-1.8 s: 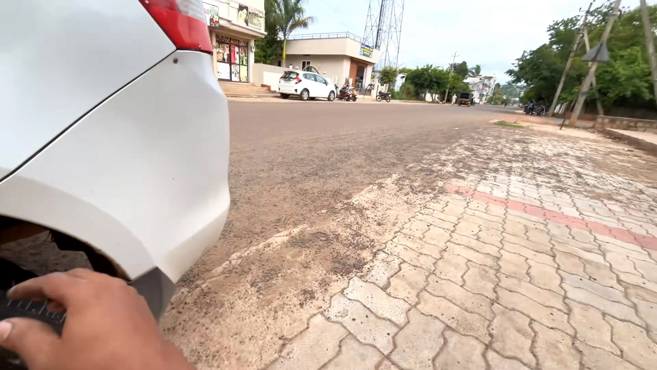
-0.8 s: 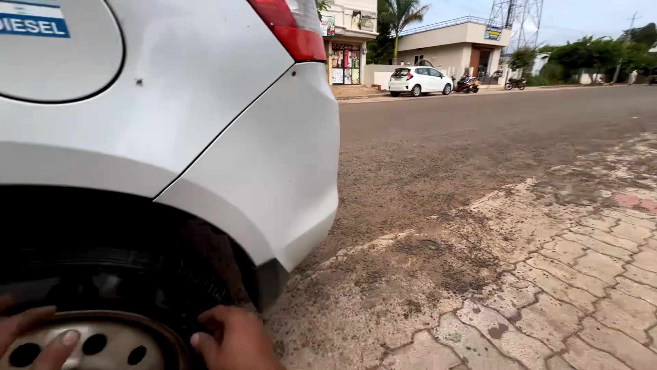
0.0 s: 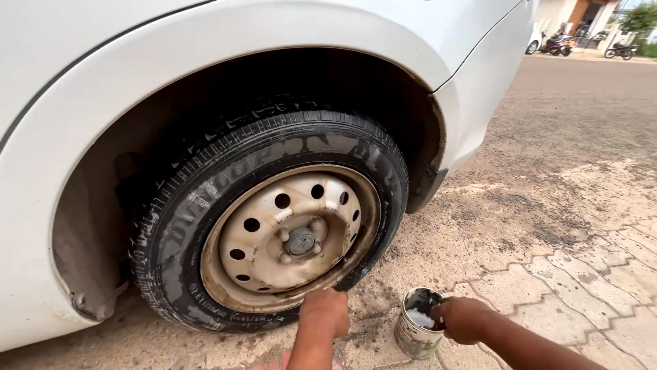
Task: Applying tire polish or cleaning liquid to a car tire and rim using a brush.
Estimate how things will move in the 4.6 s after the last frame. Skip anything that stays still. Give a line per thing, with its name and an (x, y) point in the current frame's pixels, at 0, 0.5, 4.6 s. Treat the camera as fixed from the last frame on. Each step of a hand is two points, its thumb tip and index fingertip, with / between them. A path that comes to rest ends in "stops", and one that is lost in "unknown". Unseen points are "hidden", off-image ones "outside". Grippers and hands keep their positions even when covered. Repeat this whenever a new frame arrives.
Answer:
car wheel with black tire and steel rim: (282, 226) (282, 226) (378, 225)
red-handled paintbrush: (435, 321) (432, 333) hidden
left hand: (338, 319)/(339, 310) (369, 343)/(370, 303) (425, 269)/(415, 259)
right hand: (450, 330)/(433, 319) (443, 317)/(429, 294) (482, 176)/(481, 150)

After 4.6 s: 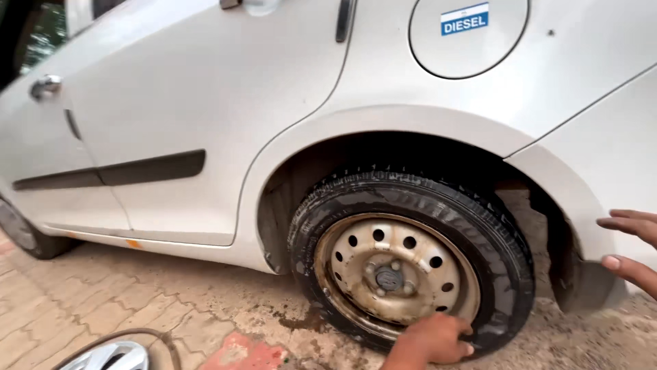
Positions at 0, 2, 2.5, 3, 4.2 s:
car wheel with black tire and steel rim: (400, 269) (400, 220) (397, 237) (424, 259) (345, 297)
red-handled paintbrush: hidden outside (559, 330) (551, 326) (528, 304)
left hand: (468, 348)/(469, 333) (480, 191)/(472, 173) (470, 201)/(466, 189) (452, 211)/(439, 200) (310, 222)/(299, 210)
right hand: (592, 256)/(604, 219) outside (609, 342)/(582, 337) (586, 333)/(570, 337) (529, 304)/(518, 298)

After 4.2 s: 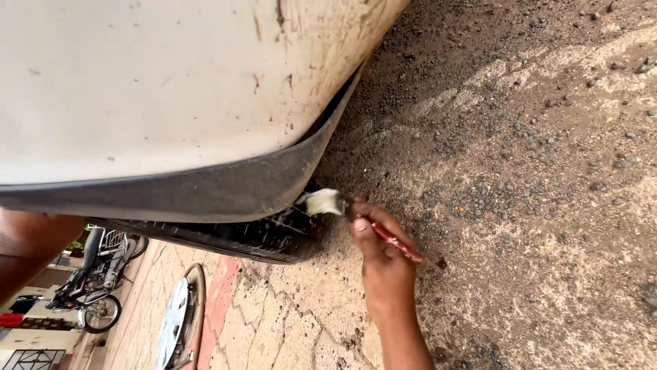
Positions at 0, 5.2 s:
car wheel with black tire and steel rim: (221, 234) (237, 225)
red-handled paintbrush: (361, 219) (375, 155)
left hand: (63, 242)/(56, 232) outside
right hand: (352, 224)/(347, 213) (346, 147)/(348, 142)

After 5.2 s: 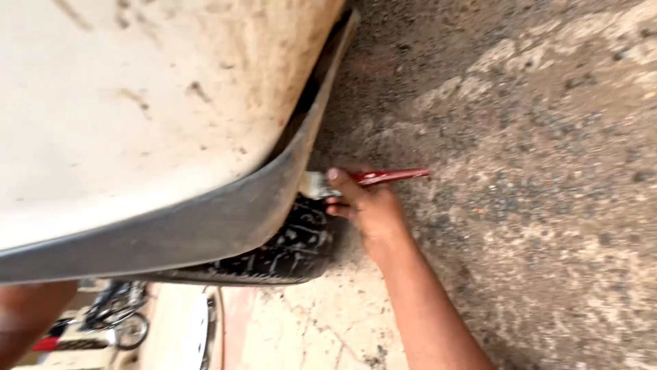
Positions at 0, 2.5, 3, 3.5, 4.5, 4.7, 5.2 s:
car wheel with black tire and steel rim: (251, 255) hidden (211, 281) (209, 287) (234, 294) (237, 289) (247, 266)
red-handled paintbrush: (361, 180) (382, 291) outside outside outside outside (348, 366)
right hand: (332, 176)/(335, 170) (370, 285)/(382, 264) (328, 368)/(330, 341) outside/(345, 355) outside outside/(332, 362) (336, 365)/(329, 354)

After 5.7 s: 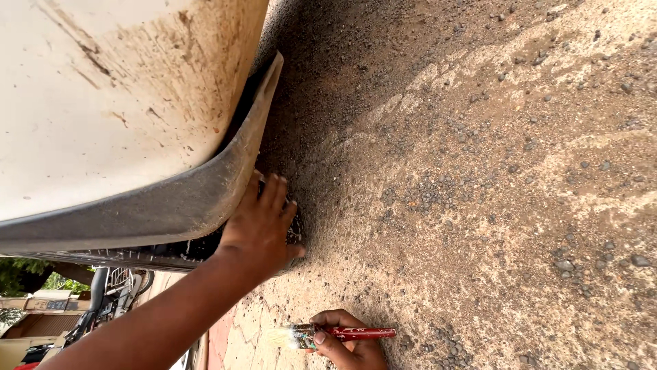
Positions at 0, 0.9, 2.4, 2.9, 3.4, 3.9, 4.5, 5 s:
car wheel with black tire and steel rim: (231, 242) (218, 237) (239, 240) (230, 262) (135, 246) (162, 246) (189, 220) (164, 235)
red-handled paintbrush: (331, 335) (328, 334) (337, 337) (375, 338) (326, 273) (204, 365) outside (262, 356)
left hand: (303, 243)/(293, 195) (281, 293)/(276, 239) (159, 268)/(127, 256) (202, 257)/(162, 219) (236, 257)/(202, 247) (188, 228)/(195, 218) (225, 300)/(227, 276) (229, 280)/(214, 251)
right hand: (320, 333)/(317, 324) (316, 333)/(314, 324) (321, 335)/(318, 324) (344, 336)/(343, 315) (280, 274)/(304, 251) (163, 365)/(211, 320) outside outside

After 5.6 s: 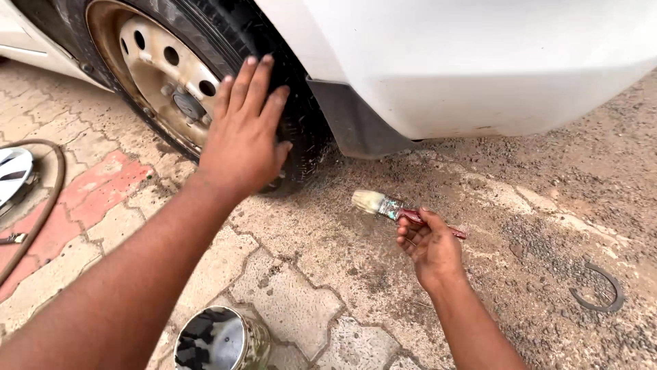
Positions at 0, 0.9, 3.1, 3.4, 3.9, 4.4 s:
car wheel with black tire and steel rim: (190, 87) (201, 95) (200, 131) (246, 145) (270, 131) (314, 143)
red-handled paintbrush: (402, 213) (377, 197) (197, 352) (197, 352) (197, 352) hidden
left hand: (289, 146)/(285, 85) (269, 160)/(282, 73) (316, 148)/(314, 116) (279, 138)/(324, 94) (270, 145)/(268, 98) (280, 122)/(249, 84)
right hand: (423, 212)/(414, 215) (375, 193)/(365, 191) (372, 257)/(376, 251) (396, 232)/(384, 225) (368, 207)/(350, 200) (329, 185)/(352, 151)

